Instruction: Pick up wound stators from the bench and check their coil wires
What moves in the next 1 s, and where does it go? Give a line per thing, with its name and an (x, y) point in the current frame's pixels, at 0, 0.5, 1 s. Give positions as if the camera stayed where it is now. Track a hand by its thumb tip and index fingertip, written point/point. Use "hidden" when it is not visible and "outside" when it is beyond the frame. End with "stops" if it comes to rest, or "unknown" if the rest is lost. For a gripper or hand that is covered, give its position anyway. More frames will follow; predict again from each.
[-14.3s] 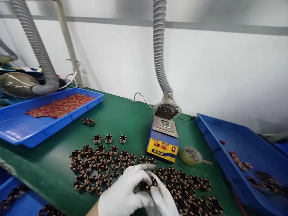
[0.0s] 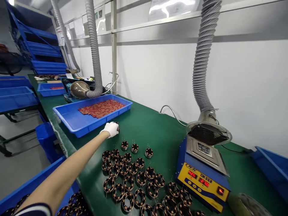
black copper-wound stator: (117, 128) outside outside
left hand: (118, 132)/(118, 130) outside outside

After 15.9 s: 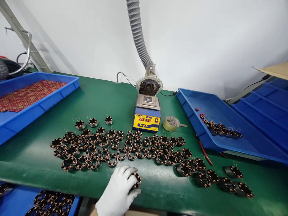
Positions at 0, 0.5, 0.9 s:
left hand: (133, 188)/(137, 180) (133, 188)/(136, 182) (133, 191)/(134, 185)

